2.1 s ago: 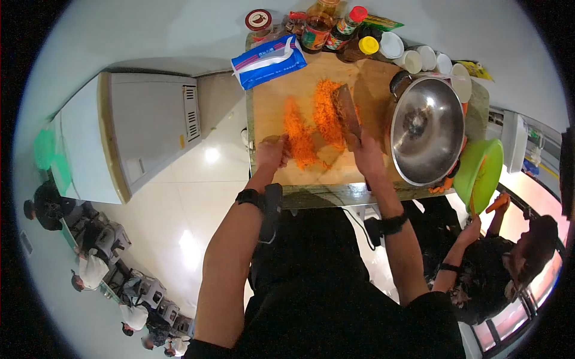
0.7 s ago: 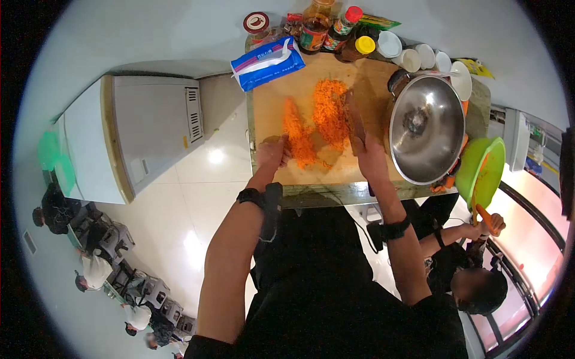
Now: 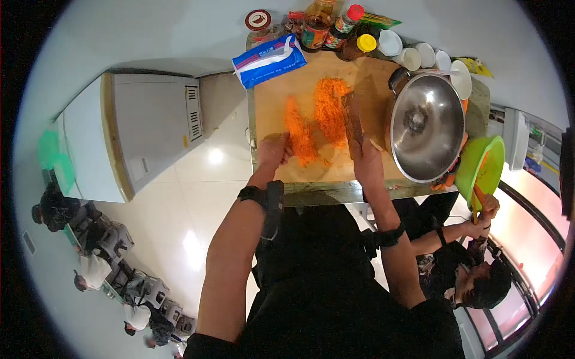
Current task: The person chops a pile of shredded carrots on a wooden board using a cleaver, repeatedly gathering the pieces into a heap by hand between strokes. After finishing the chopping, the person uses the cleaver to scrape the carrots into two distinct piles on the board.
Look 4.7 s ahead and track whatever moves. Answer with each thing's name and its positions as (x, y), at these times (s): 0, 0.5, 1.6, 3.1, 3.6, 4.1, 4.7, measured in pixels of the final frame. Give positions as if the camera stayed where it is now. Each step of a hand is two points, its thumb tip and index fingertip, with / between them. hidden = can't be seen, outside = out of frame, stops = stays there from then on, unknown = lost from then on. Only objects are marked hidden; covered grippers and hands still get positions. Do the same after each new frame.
cleaver: (353, 121) (333, 121) (320, 119) (343, 142) (338, 137) (337, 132) (338, 127)
right hand: (354, 144)/(358, 141) (338, 141)/(343, 138) (329, 144)/(331, 139) (356, 157)/(356, 151) (352, 157)/(353, 151) (356, 155)/(355, 144) (355, 148)/(358, 143)

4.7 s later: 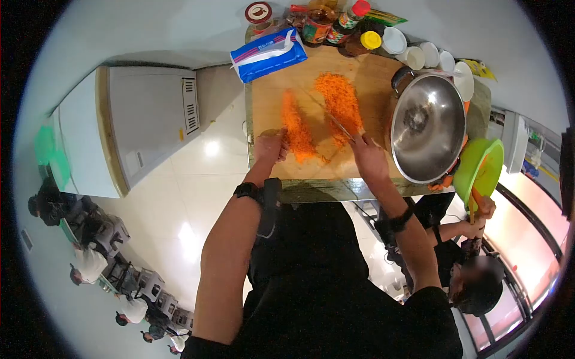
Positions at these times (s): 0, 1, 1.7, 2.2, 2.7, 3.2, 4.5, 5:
right hand: (354, 146)/(358, 141) (346, 147)/(351, 142) (352, 140)/(356, 135) (351, 148)/(355, 141) (348, 141)/(352, 134) (342, 139)/(347, 131) (362, 155)/(365, 146) (357, 140)/(363, 139)

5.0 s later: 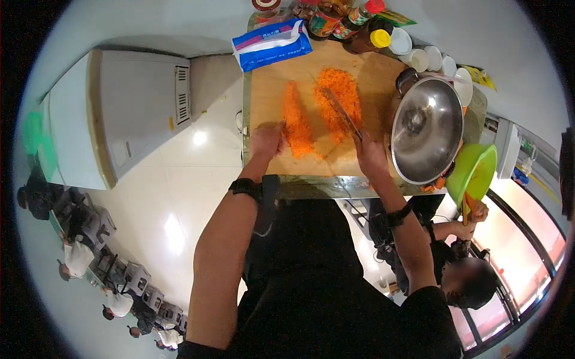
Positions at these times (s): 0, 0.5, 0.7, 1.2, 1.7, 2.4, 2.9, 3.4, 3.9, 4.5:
cleaver: (342, 113) (337, 103) (331, 94) (347, 106) (348, 105) (364, 99) (348, 88) (346, 85) (345, 99) (363, 151)
left hand: (284, 122)/(281, 141) (285, 120)/(280, 140) (284, 123)/(278, 141) (282, 125)/(282, 143) (283, 122)/(281, 143) (282, 110)/(279, 111) (323, 69)/(322, 46) (322, 108)/(328, 87) (309, 155)/(317, 147) (307, 177)/(322, 166)
right hand: (356, 138)/(362, 137) (349, 131)/(355, 128) (343, 121)/(350, 119) (354, 135)/(359, 130) (356, 132)/(360, 132) (361, 127)/(365, 128) (358, 129)/(363, 118) (360, 127)/(361, 112) (358, 139)/(360, 131) (362, 179)/(363, 177)

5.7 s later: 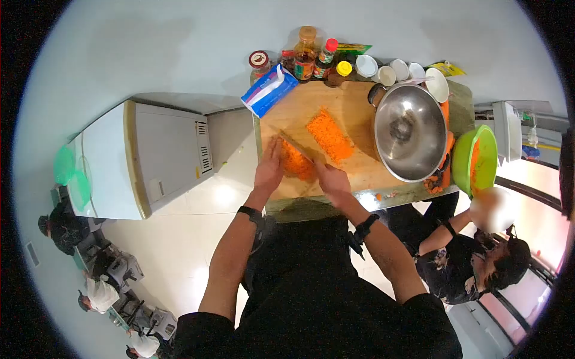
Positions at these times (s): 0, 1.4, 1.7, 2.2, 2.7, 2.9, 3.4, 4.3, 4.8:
cleaver: (297, 147) (319, 173) (310, 167) (340, 167) (357, 158) (364, 155) (355, 138) (361, 150) (360, 157)
smaller pile of chopped carrot: (296, 161) (299, 155) (298, 153) (303, 154) (303, 154) (303, 154) (298, 148) (293, 147) (293, 147)
left hand: (280, 163)/(279, 139) (279, 134)/(278, 127) (272, 147)/(271, 140) (277, 164)/(277, 158) (312, 184)/(317, 179) (330, 184)/(338, 177) (312, 171)/(318, 164) (336, 175)/(343, 165) (325, 106)/(324, 93)
right hand: (323, 173)/(319, 164) (336, 175)/(335, 171) (334, 172)/(337, 170) (360, 180)/(359, 173) (369, 183)/(370, 179) (371, 178)/(373, 176) (355, 169)/(357, 163) (361, 167)/(364, 158) (361, 176)/(365, 167)

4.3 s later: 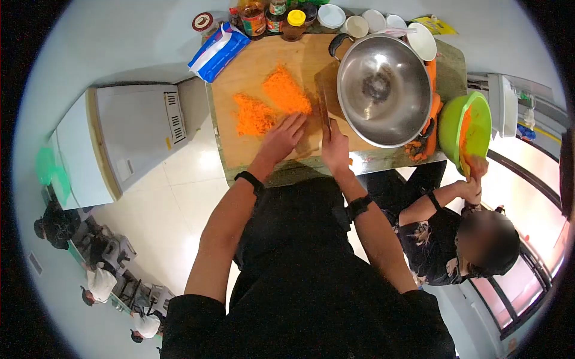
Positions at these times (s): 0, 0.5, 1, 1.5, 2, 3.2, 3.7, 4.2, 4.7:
cleaver: (323, 110) (326, 118) (328, 109) (318, 107) (316, 97) (296, 99) (306, 105) (302, 97) (294, 97)
left hand: (297, 138)/(305, 127) (282, 62)/(281, 48) (288, 91)/(283, 74) (281, 97)/(273, 81) (279, 112)/(272, 94) (280, 114)/(274, 97) (280, 114)/(274, 97) (280, 114)/(275, 97) (276, 119)/(273, 100)
right hand: (324, 129)/(328, 118) (327, 139)/(332, 128) (326, 130)/(333, 120) (313, 134)/(319, 121) (318, 118)/(323, 116) (306, 124)/(311, 119) (320, 130)/(325, 126) (313, 121)/(317, 117) (304, 119)/(308, 114)

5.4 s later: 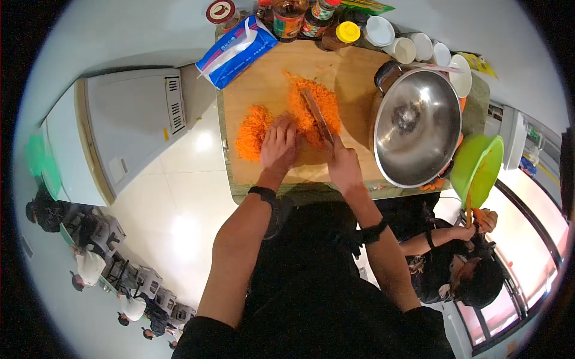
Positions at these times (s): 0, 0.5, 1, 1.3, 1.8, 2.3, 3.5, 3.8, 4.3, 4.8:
cleaver: (318, 117) (324, 108) (328, 129) (334, 116) (334, 113) (332, 136) (314, 116) (316, 119) (310, 124) (303, 126)
left hand: (295, 138)/(293, 123) (296, 140)/(293, 123) (294, 139)/(291, 123) (295, 138)/(292, 122) (296, 139)/(293, 123) (295, 139)/(291, 126) (295, 141)/(290, 129) (294, 140)/(288, 129) (291, 141)/(285, 133) (289, 142)/(282, 133)
right hand: (328, 147)/(334, 140) (332, 139)/(341, 131) (336, 157)/(341, 146) (337, 142)/(342, 138) (338, 145)/(343, 140) (339, 166)/(345, 164) (325, 145)/(329, 138) (332, 155)/(336, 146) (320, 153)/(325, 144) (316, 158)/(321, 152)

